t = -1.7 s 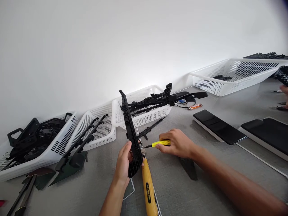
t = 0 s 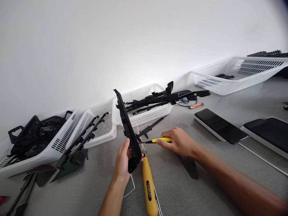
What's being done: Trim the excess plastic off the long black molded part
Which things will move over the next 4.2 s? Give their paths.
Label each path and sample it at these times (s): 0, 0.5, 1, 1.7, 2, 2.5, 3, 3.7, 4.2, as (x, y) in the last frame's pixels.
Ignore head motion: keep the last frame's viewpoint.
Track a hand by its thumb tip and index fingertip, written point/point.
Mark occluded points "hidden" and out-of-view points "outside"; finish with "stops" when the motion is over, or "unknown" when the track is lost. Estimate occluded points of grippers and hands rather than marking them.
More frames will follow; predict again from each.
yellow utility knife with black tip: (161, 140) (159, 139) (154, 146) (153, 146) (155, 144) (154, 144) (155, 141) (154, 142) (157, 143)
right hand: (154, 141)/(170, 145) (154, 139)/(170, 144) (147, 146)/(162, 151) (147, 146)/(161, 151) (149, 144)/(163, 150) (148, 144)/(162, 150) (149, 141)/(162, 148) (149, 142)/(161, 149) (152, 144)/(159, 146)

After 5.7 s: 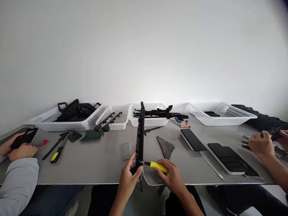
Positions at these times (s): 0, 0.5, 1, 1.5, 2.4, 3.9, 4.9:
long black molded plastic part: (140, 139) (137, 140) (137, 145) stops
yellow utility knife with black tip: (157, 166) (158, 167) (158, 170) (158, 171) (158, 170) (158, 170) (158, 174)
left hand: (141, 163)/(135, 152) (139, 164)/(133, 152) (134, 160)/(131, 154) (134, 162)/(131, 153) (140, 169)/(139, 164) (140, 168)/(140, 164) (140, 170)/(142, 164)
right hand: (154, 167)/(155, 166) (155, 167)/(157, 168) (154, 170)/(157, 172) (153, 170)/(158, 174) (154, 170)/(157, 173) (154, 170)/(157, 173) (154, 174)/(157, 176)

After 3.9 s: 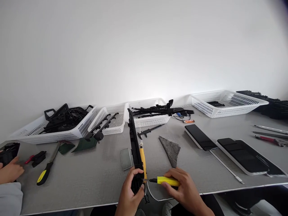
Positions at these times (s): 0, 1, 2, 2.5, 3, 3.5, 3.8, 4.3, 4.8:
long black molded plastic part: (135, 150) (136, 149) (142, 144) (137, 149) (133, 148) (132, 148) (136, 150) (142, 153) (144, 150)
left hand: (143, 181)/(143, 173) (143, 184)/(145, 174) (145, 184)/(147, 178) (139, 183)/(138, 176) (135, 180)/(135, 174) (134, 182)/(133, 173) (143, 183)/(141, 174) (148, 187)/(146, 168) (146, 185)/(143, 169)
right hand: (160, 181)/(164, 184) (160, 185)/(164, 186) (160, 188)/(163, 186) (161, 186)/(163, 184) (161, 184)/(163, 183) (160, 184)/(163, 183) (163, 183)/(165, 183) (160, 184)/(164, 187) (160, 184)/(165, 188)

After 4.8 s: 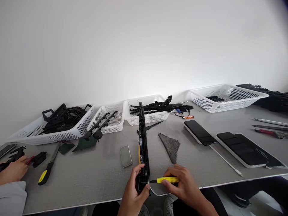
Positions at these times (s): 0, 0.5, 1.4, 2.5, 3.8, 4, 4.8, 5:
left hand: (146, 181)/(143, 166) (152, 183)/(145, 171) (151, 180)/(146, 175) (151, 182)/(147, 175) (150, 181)/(147, 176) (149, 182)/(147, 176) (149, 179)/(147, 173) (149, 179)/(147, 173)

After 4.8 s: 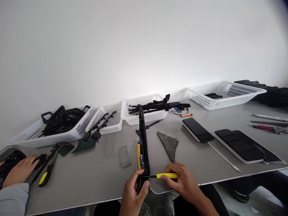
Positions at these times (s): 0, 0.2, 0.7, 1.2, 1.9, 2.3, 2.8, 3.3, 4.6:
left hand: (148, 178)/(146, 173) (148, 178)/(146, 172) (147, 178)/(145, 171) (146, 177)/(145, 171) (144, 175)/(144, 170) (144, 174)/(143, 170) (140, 176)/(142, 175) (139, 175)/(140, 178) (139, 171)/(139, 168)

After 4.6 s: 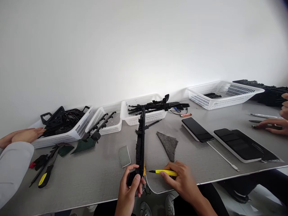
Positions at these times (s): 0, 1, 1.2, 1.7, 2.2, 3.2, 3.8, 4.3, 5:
long black molded plastic part: (141, 146) (142, 147) (142, 147) (144, 147) (145, 148) (147, 148) stops
yellow utility knife with black tip: (164, 172) (165, 169) (166, 165) (166, 162) (167, 162) (164, 163) (165, 163) (165, 161) (166, 160)
left hand: (139, 171)/(139, 168) (140, 172)/(140, 169) (139, 172)/(140, 169) (139, 173)/(137, 161) (139, 174)/(139, 162) (142, 175)/(140, 164) stops
right hand: (159, 170)/(165, 177) (162, 166)/(164, 172) (163, 164)/(165, 170) (164, 161)/(164, 167) (164, 161)/(164, 166) (162, 164)/(161, 161) (162, 164)/(161, 160) (163, 162)/(161, 158) (163, 161)/(161, 156)

